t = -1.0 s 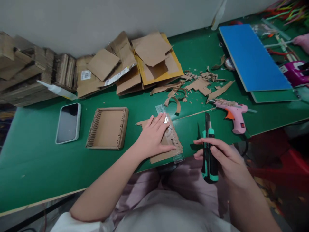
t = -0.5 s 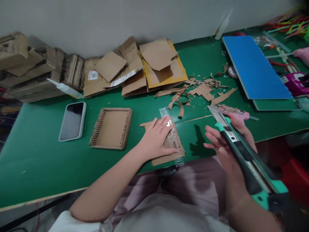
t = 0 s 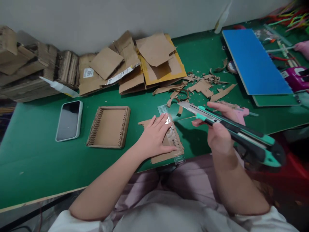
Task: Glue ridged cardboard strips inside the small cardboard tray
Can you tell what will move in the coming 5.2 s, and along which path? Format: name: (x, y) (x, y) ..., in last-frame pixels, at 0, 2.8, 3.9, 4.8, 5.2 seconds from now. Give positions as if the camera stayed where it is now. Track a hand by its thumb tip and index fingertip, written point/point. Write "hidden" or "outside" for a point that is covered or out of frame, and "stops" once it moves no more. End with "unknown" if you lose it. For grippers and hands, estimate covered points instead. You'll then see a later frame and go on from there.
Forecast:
black and green utility knife: (232, 130) (191, 139) (193, 142) (190, 141) (194, 138)
right hand: (210, 122)/(209, 107) (180, 134)/(176, 124) (181, 136)/(177, 126) (180, 135)/(175, 126) (181, 131)/(178, 124)

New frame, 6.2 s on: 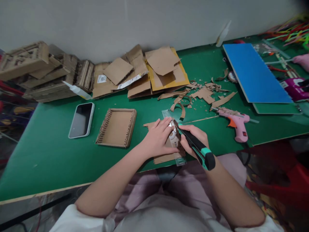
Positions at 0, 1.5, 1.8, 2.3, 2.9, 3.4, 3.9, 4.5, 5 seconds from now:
black and green utility knife: (194, 144) (193, 145) (198, 149) (194, 148) (197, 153) (196, 150) (201, 155) (197, 153) (203, 160)
right hand: (184, 136)/(180, 129) (183, 139)/(180, 131) (186, 141)/(184, 133) (184, 141)/(180, 133) (186, 144)/(184, 137) (184, 141)/(180, 135) (188, 146)/(186, 139) (185, 144)/(182, 137) (189, 148)/(187, 141)

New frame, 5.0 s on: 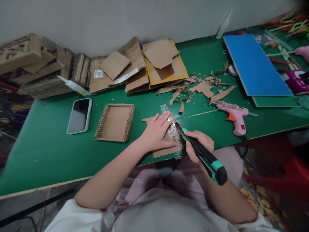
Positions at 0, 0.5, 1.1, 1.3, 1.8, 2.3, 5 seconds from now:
black and green utility knife: (200, 152) (194, 150) (202, 152) (202, 153) (199, 153) (200, 153) hidden

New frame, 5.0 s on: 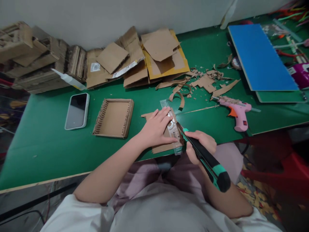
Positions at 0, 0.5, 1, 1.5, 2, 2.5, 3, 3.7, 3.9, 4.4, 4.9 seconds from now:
black and green utility knife: hidden hidden hidden (202, 156) (204, 160) (202, 153) (206, 163) (215, 166) (210, 165) (211, 163) (208, 160)

